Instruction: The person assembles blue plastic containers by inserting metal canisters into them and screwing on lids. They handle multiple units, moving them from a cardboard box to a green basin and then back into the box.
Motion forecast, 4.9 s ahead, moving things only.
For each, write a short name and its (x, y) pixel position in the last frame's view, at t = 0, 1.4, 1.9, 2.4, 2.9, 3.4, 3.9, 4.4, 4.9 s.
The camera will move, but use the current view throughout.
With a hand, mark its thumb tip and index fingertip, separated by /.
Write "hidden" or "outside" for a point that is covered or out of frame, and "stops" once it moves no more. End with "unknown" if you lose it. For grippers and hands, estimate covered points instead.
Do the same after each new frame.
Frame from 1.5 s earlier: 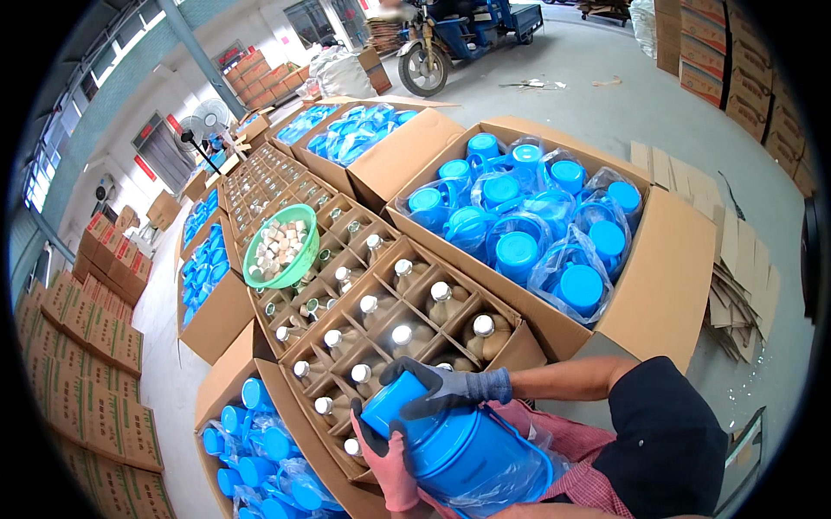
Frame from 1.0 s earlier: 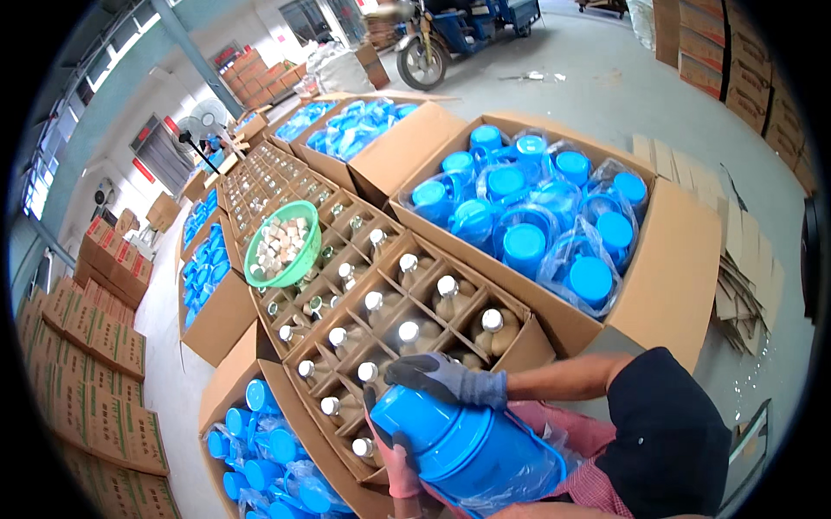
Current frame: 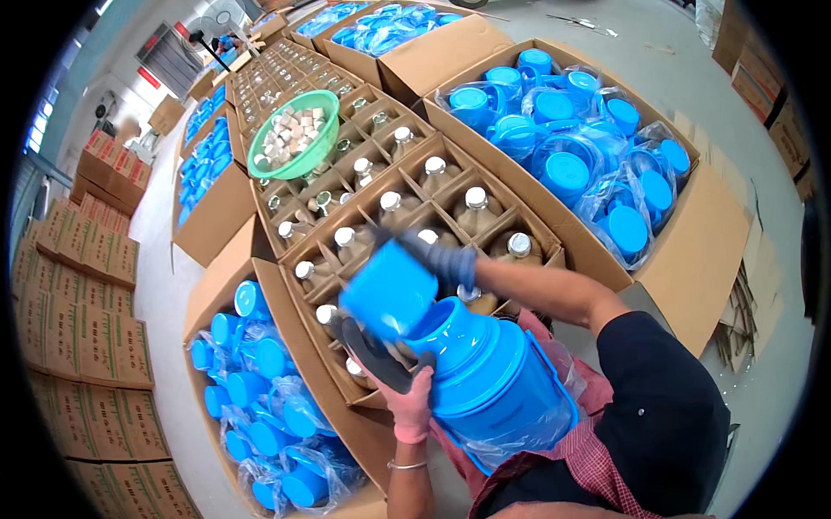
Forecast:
blue thermos body in clear plastic wrap: (509, 405) (514, 436) (501, 443) (493, 455) (475, 435) stops
blue thermos shoulder top with spout: (461, 348) (453, 362) (438, 375) (428, 392) (356, 367) (325, 411) (328, 387) (273, 267) (348, 230)
silver glass vacuum liner: (475, 298) (475, 298) (475, 298) (475, 298) (475, 298) (402, 342) (374, 286) (370, 273) (396, 279)
left hand: (429, 365)/(354, 327) (392, 394)/(388, 363) (367, 398)/(381, 376) (399, 403)/(383, 368) (365, 392)/(332, 379) (303, 431)/(300, 422) (296, 412)/(304, 393) (229, 314)/(209, 278) (360, 225)/(270, 198)
right hand: (388, 232)/(374, 244) (455, 318)/(446, 302) (438, 349)/(425, 330) (411, 405)/(394, 362) (393, 318)/(366, 279) (407, 347)/(385, 316) (348, 259)/(326, 201) (355, 245)/(344, 172) (414, 180)/(388, 176)

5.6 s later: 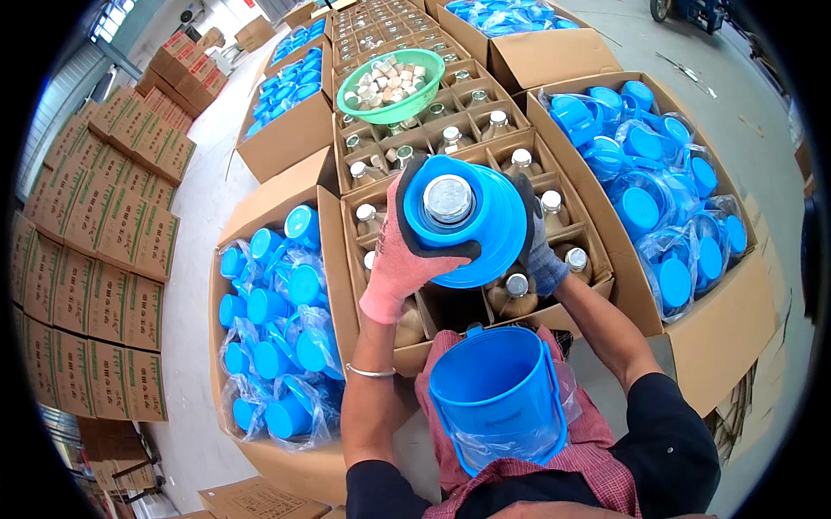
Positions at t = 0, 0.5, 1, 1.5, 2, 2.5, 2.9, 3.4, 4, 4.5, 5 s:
blue thermos body in clear plastic wrap: (499, 400) (499, 400) (499, 400) (499, 429) (501, 437) (503, 436) (505, 440) (509, 435) (508, 435) (505, 433) (499, 456)
blue thermos shoulder top with spout: (462, 221) (419, 155) (387, 162) (475, 327) (480, 343) (480, 343) (488, 349) (497, 359) (493, 360) (488, 355) (483, 383)
silver glass vacuum liner: (453, 214) (454, 241) (462, 307) hidden hidden hidden hidden hidden hidden hidden hidden
left hand: (477, 257)/(414, 160) (381, 145)/(374, 112) (316, 131)/(355, 120) (449, 331)/(441, 290) (432, 326)/(443, 309) (436, 315)/(459, 302) (447, 359)/(434, 329) (448, 329)/(467, 315) (457, 324)/(472, 319) (461, 327)/(467, 314) (434, 342)/(448, 320)
right hand: (505, 201)/(500, 173) (502, 109)/(452, 114) (457, 136)/(429, 169) (525, 342)/(499, 308) (471, 328)/(467, 291) (471, 304)/(459, 284) (482, 305)/(450, 307) (466, 340)/(445, 322) (454, 339)/(455, 323) (449, 333)/(456, 304) (461, 357)/(436, 341)

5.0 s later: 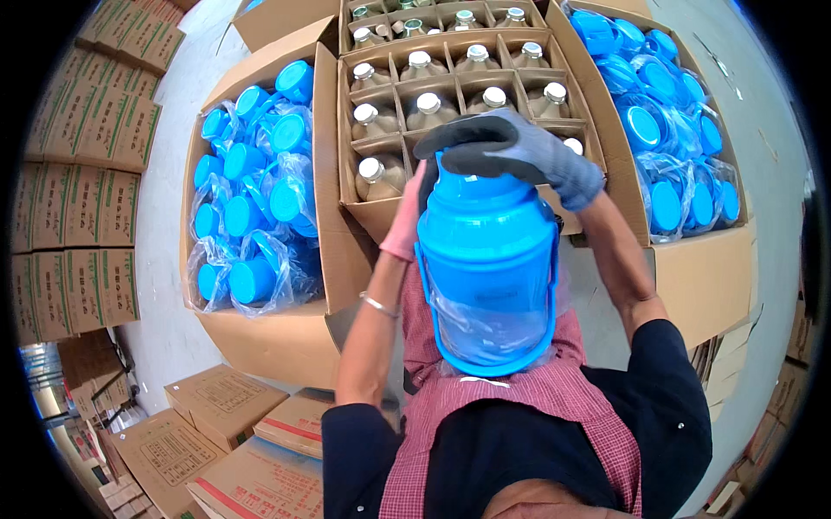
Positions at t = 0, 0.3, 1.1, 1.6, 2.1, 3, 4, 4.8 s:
blue thermos body in clear plastic wrap: (490, 304) (534, 337) (557, 371) (546, 400) (532, 380) (530, 363) (493, 290) (190, 225)
blue thermos shoulder top with spout: (483, 208) (592, 229) (619, 271) (622, 309) (582, 288) (419, 219) (571, 168) (157, 181)
left hand: (430, 172)/(446, 159) (460, 243)/(469, 222) (550, 383)/(544, 335) (497, 349)/(510, 308) (503, 367)/(498, 299) (471, 308)/(505, 283) (401, 269)/(396, 255) (223, 250)/(219, 228)
right hand: (465, 167)/(438, 154) (579, 169)/(554, 136) (605, 200)/(581, 150) (607, 240)/(590, 165) (571, 232)/(535, 179) (619, 173)/(616, 111) (616, 135)/(605, 88) (215, 42)/(215, 25)

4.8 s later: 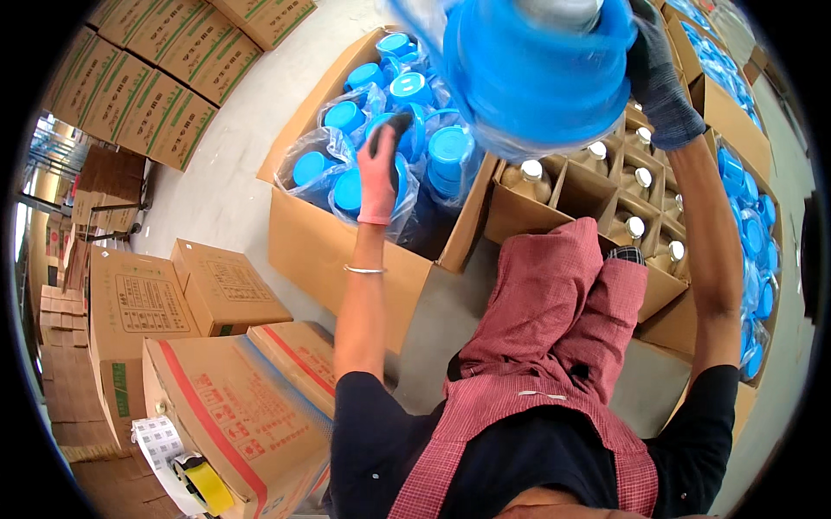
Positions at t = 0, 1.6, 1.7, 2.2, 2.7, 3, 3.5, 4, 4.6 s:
blue thermos body in clear plastic wrap: (539, 91) hidden hidden (422, 206) stops
blue thermos shoulder top with spout: (548, 39) hidden hidden (424, 219) stops
silver glass vacuum liner: (561, 10) hidden hidden (429, 216) stops
blue plastic cup lid: (355, 192) (544, 4) (611, 47) (629, 198) (641, 195) (614, 194) (628, 195) (637, 183) (644, 185)
blue thermos body in clear plastic wrap: (396, 214) (592, 245) (613, 290) (589, 324) (630, 310) (616, 310) (627, 294) (602, 307) (598, 309)
blue thermos shoulder top with spout: hidden (551, 105) (594, 161) (616, 248) (638, 245) (616, 248) (627, 244) (606, 261) (607, 259)
right hand: (576, 0)/outside (650, 172)/(641, 79) (648, 208)/(652, 149) (609, 414)/(597, 399) (659, 206)/(667, 164) (634, 196)/(639, 158) (651, 184)/(652, 158) (632, 165)/(627, 158) (615, 169)/(606, 159)

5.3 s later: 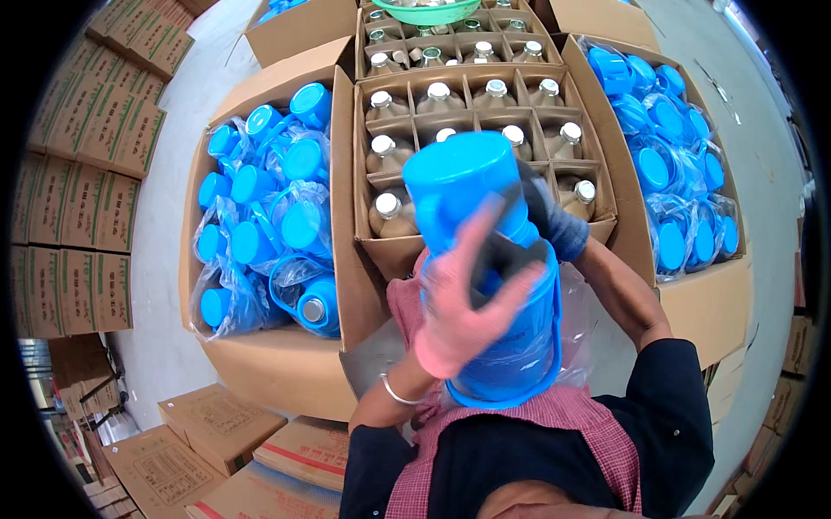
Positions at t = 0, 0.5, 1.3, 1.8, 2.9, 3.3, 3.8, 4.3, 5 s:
blue plastic cup lid: (464, 186) (338, 216) (314, 305) stops
blue thermos body in clear plastic wrap: (506, 340) (506, 347) (505, 338) (493, 350) (477, 316) stops
blue thermos shoulder top with spout: (500, 257) (485, 254) (472, 243) (483, 237) (314, 261) (291, 244) (362, 172) (489, 66) (525, 74)
silver glass vacuum liner: (392, 214) (392, 214) (392, 214) (392, 214) (392, 213) (412, 132) (546, 116) (560, 126) (547, 131)
left hand: (529, 262)/(503, 203) (333, 243)/(295, 203) (421, 212)/(421, 198) (430, 208)/(429, 188) (279, 282)/(283, 264) (249, 276)/(263, 244) (314, 188)/(329, 176) (472, 76)/(408, 19) (524, 94)/(464, 16)
right hand: (488, 183)/(473, 152) (465, 182)/(432, 135) (485, 203)/(472, 158) (495, 213)/(486, 164) (397, 224)/(379, 200) (418, 108)/(421, 51) (494, 74)/(505, 22) (571, 62)/(545, 38) (582, 92)/(557, 72)

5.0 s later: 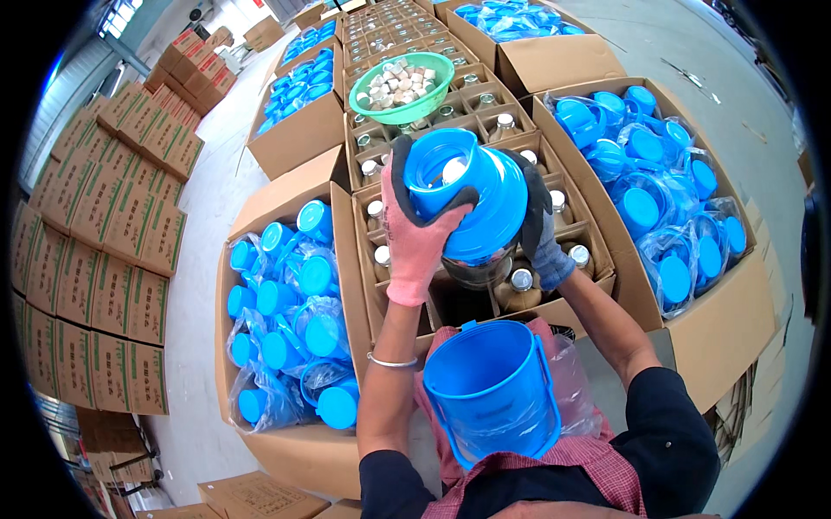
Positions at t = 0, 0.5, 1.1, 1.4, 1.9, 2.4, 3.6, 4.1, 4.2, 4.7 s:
blue thermos body in clear plastic wrap: (492, 394) (492, 394) (492, 394) (492, 394) (492, 394) (492, 394) (496, 402) (496, 412) (508, 429) (539, 394)
blue thermos shoulder top with spout: (464, 192) (455, 217) (446, 210) (449, 206) (461, 210) (377, 133) (466, 321) (466, 342) (491, 379) (557, 337)
silver glass vacuum liner: (476, 259) (446, 203) (426, 204) (430, 191) (447, 195) (415, 241) hidden hidden (480, 347) hidden
left hand: (471, 207)/(403, 146) (447, 246)/(385, 171) (425, 237)/(386, 186) (431, 232)/(398, 177) (467, 247)/(424, 166) (295, 114)/(324, 92) (424, 308)/(454, 300) (411, 330)/(440, 321) (432, 340)/(460, 328) (548, 461)/(534, 410)
right hand: (532, 177)/(508, 161) (510, 168)/(484, 169) (494, 149)/(464, 160) (501, 147)/(471, 160) (500, 173)/(483, 166) (458, 83)/(412, 99) (512, 321)/(488, 288) (460, 333)/(455, 295) (498, 375)/(484, 308) (551, 308)/(547, 270)

